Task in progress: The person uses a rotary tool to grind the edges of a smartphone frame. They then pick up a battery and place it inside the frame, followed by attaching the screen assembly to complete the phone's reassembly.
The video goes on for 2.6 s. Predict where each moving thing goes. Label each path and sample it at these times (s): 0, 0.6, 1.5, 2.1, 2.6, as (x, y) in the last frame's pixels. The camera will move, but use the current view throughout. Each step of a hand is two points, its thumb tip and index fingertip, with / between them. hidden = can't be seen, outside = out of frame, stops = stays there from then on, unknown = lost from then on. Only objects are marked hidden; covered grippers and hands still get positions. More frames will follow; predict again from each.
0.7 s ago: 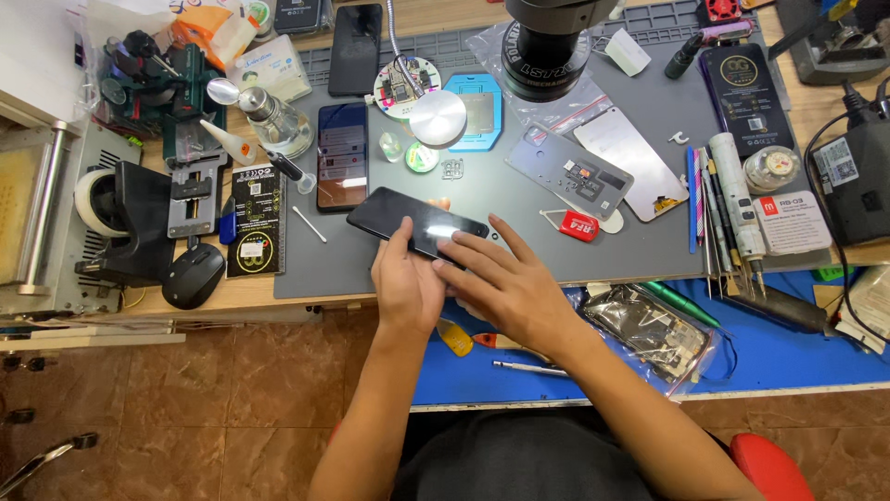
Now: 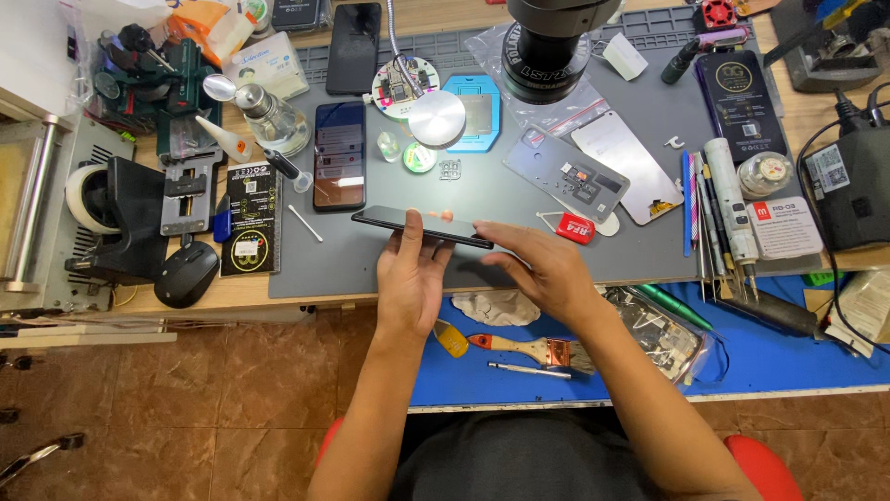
black smartphone: (421, 230) (443, 202) (442, 222) (443, 224) (436, 226)
left hand: (412, 213)/(420, 209) (435, 216)/(434, 207) (493, 215)/(493, 205) (445, 225)/(445, 214) (436, 235)/(432, 207)
right hand: (486, 253)/(478, 233) (516, 203)/(510, 195) (509, 210)/(505, 204) (498, 226)/(494, 189) (461, 216)/(463, 215)

